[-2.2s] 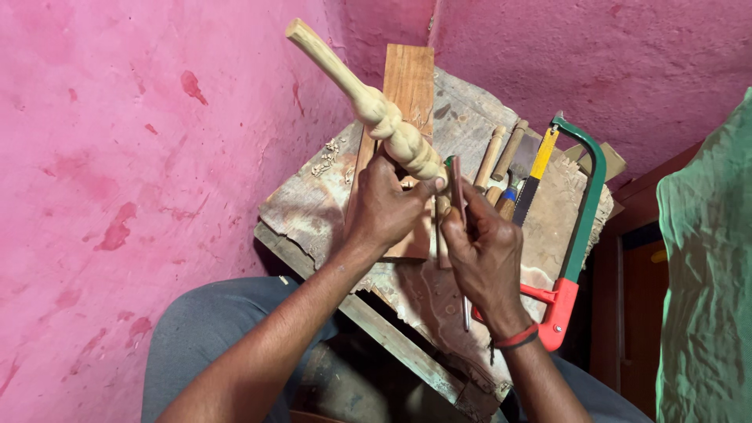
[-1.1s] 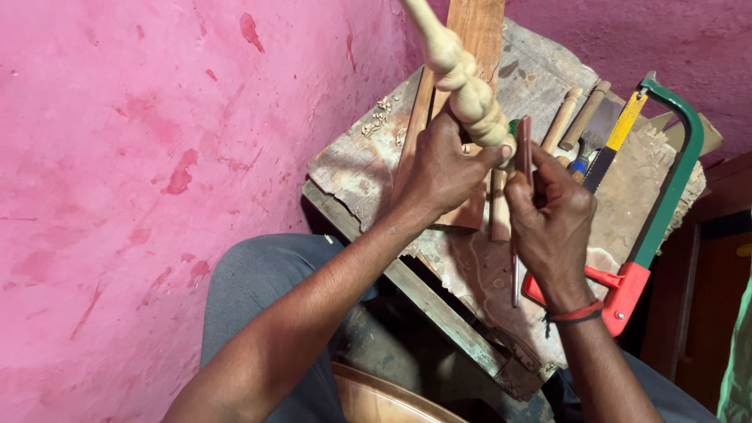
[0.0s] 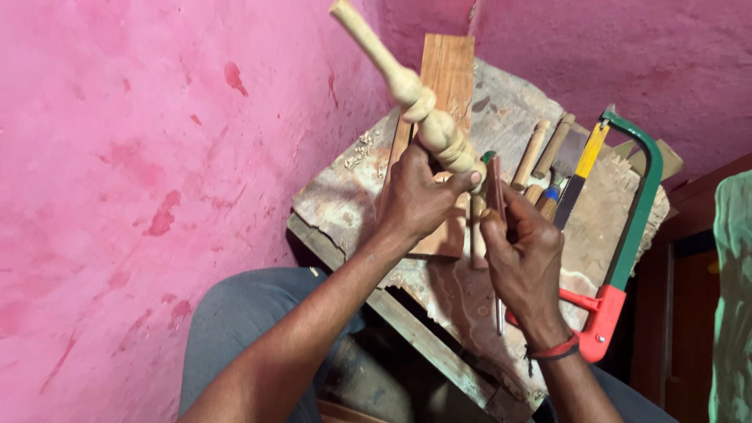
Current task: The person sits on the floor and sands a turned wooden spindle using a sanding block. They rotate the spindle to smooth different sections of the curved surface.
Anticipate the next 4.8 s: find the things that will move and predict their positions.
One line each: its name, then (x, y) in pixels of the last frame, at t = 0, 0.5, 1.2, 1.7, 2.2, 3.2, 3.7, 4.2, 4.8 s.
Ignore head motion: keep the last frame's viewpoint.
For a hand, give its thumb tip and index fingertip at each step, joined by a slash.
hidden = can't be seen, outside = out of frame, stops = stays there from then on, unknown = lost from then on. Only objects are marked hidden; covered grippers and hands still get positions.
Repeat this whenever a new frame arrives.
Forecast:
turned wooden spindle: (431, 123) (444, 129) (436, 131) (446, 134) (441, 127) (439, 128) (439, 136) (432, 141) (435, 136)
reddish-brown sanding block: (496, 192) (504, 178) (500, 193) (505, 184) (504, 181) (500, 190) (501, 184) (491, 199) (494, 193)
left hand: (481, 175)/(463, 143) (481, 185)/(474, 149) (480, 189)/(471, 153) (483, 195)/(477, 161) (481, 188)/(471, 152) (478, 190)/(474, 151) (476, 192)/(471, 158) stops

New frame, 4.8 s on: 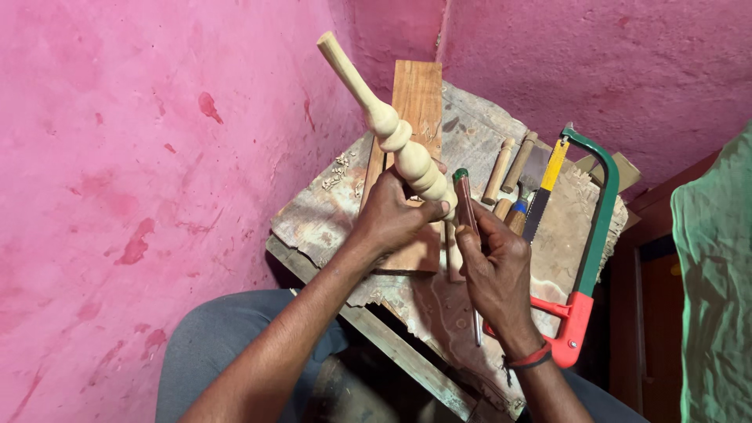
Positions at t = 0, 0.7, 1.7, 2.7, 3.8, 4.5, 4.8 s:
turned wooden spindle: (408, 154) (421, 150) (416, 149) (423, 155) (384, 153) (382, 159) (375, 169)
reddish-brown sanding block: (465, 207) (470, 199) (470, 208) (475, 194) (559, 176) (540, 188) (500, 199)
left hand: (451, 207)/(445, 174) (446, 203)/(444, 165) (454, 206)/(446, 171) (451, 205)/(447, 166) (435, 192)/(432, 161) (442, 184)/(439, 168) (445, 184)/(441, 173)
right hand: (463, 222)/(463, 189) (467, 218)/(462, 185) (470, 223)/(463, 189) (471, 216)/(468, 180) (561, 203)/(537, 194) (549, 179)/(529, 184) (502, 195)/(517, 160)

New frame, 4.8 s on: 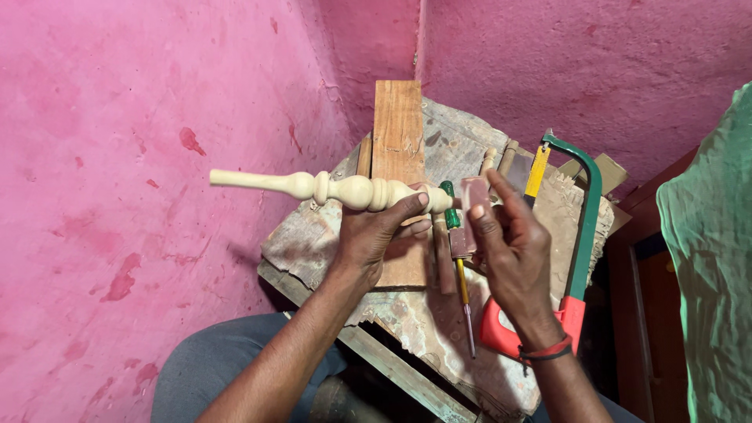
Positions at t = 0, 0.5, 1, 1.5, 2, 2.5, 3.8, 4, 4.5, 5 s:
turned wooden spindle: (353, 192) (369, 202) (368, 208) (365, 211) (379, 209) (373, 209) (358, 202) stops
reddish-brown sanding block: (476, 211) (460, 212) (459, 214) (456, 224) (465, 215) (465, 208) (457, 221) (460, 209) (447, 224) (456, 219)
left hand: (421, 200)/(418, 190) (437, 213)/(425, 199) (437, 219)/(427, 203) (439, 221)/(428, 201) (444, 229)/(439, 206) (440, 230)/(433, 205) (428, 209)/(423, 196) (427, 209)/(424, 202) (421, 205)/(424, 201) (422, 204)/(421, 200)
right hand: (476, 208)/(489, 172) (458, 210)/(472, 180) (462, 213)/(470, 187) (460, 211)/(470, 184) (470, 207)/(476, 184) (470, 205)/(472, 182) (461, 212)/(468, 190) (459, 206)/(467, 183) (451, 215)/(462, 189) (457, 210)/(470, 185)

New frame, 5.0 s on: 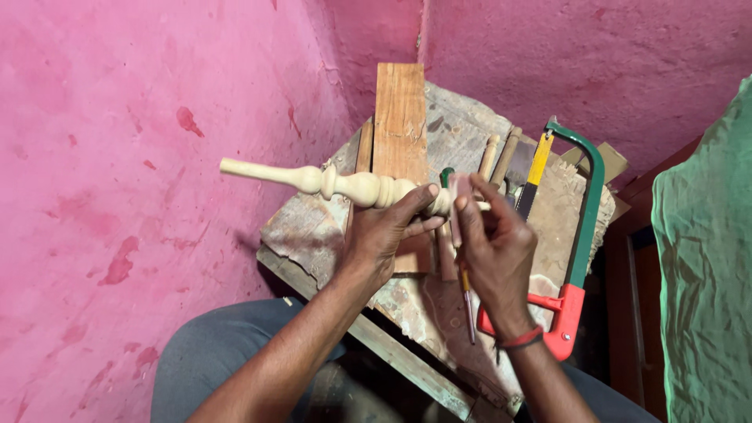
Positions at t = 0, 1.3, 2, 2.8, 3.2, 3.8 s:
turned wooden spindle: (358, 188) (362, 193) (358, 192) (361, 193) (360, 185) (369, 149)
reddish-brown sanding block: (459, 209) (465, 199) (482, 192) (455, 198) (455, 204) (451, 205)
left hand: (425, 192)/(424, 188) (430, 196)/(430, 186) (427, 193)/(425, 178) (429, 196)/(420, 184) (431, 198)/(421, 186) (430, 192)/(414, 175)
right hand: (462, 199)/(475, 174) (469, 197)/(474, 173) (477, 195)/(487, 174) (454, 224)/(451, 180) (454, 227)/(451, 181) (453, 225)/(447, 185)

